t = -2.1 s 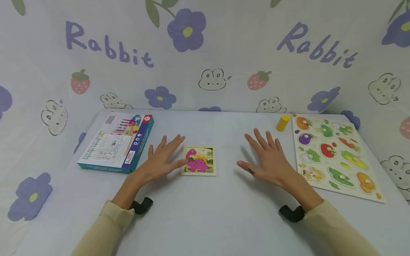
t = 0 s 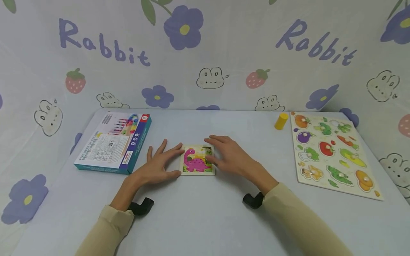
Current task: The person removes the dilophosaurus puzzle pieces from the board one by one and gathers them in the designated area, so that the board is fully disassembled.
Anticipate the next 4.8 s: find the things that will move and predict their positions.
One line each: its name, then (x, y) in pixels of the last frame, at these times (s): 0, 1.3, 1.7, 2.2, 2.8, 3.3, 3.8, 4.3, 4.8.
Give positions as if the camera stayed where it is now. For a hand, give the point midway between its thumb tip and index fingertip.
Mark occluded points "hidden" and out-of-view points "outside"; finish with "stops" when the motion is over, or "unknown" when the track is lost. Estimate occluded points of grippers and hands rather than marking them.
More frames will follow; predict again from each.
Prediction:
right hand: (209, 148) (195, 149) stops

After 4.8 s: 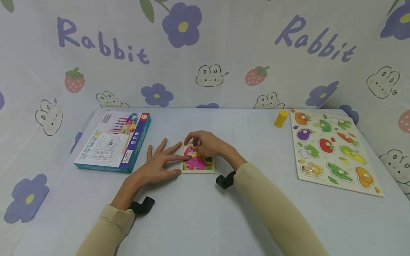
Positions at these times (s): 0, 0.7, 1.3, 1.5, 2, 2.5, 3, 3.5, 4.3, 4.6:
puzzle piece with pink dinosaur head: (189, 150) (189, 150) (189, 149) (190, 148) (198, 146) (216, 147) (223, 148) (224, 149) (224, 150) hidden
right hand: (195, 145) (195, 144) (196, 143) (197, 142) (204, 140) (221, 141) (227, 143) (227, 143) (221, 142) (210, 144)

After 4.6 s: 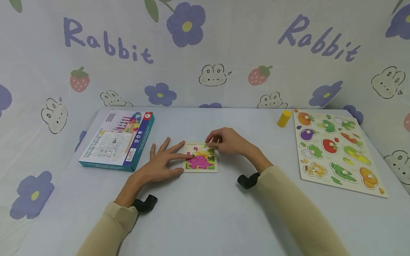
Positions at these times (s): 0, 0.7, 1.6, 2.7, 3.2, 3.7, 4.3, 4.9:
cream puzzle piece with small pink patch: (200, 148) (200, 148) (199, 148) (199, 147) (200, 147) (200, 147) (209, 146) (228, 147)
right hand: (212, 144) (201, 149) (201, 149) (204, 144) (205, 143) (206, 141) (215, 140) (232, 141)

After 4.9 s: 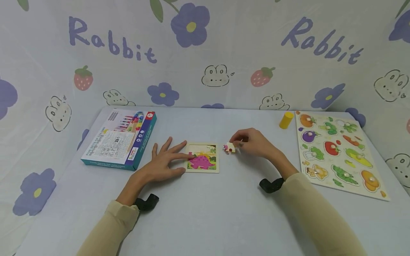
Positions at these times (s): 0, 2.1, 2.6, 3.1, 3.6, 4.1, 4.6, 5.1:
cream puzzle piece with small pink patch: (229, 147) (240, 149) hidden hidden hidden hidden hidden hidden
right hand: (234, 142) (241, 144) (228, 144) (214, 149) (211, 151) (212, 151) (212, 151) (213, 147)

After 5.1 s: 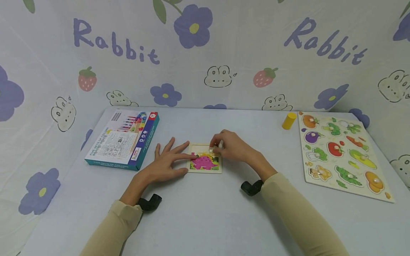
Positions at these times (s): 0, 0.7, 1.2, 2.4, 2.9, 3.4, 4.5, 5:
puzzle piece with green foliage: (214, 149) (213, 149) (213, 149) (217, 149) (223, 149) (235, 149) (255, 152) (254, 152)
right hand: (215, 147) (216, 143) (216, 144) (220, 143) (227, 143) (238, 143) (255, 146) (255, 146)

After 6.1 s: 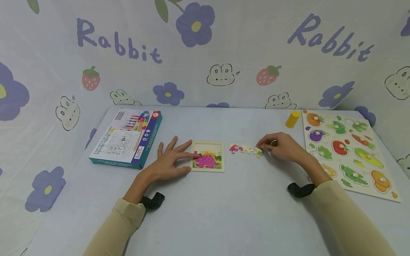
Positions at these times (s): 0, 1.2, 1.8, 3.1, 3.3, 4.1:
right hand: (259, 145) (229, 147) (211, 150) (208, 152) stops

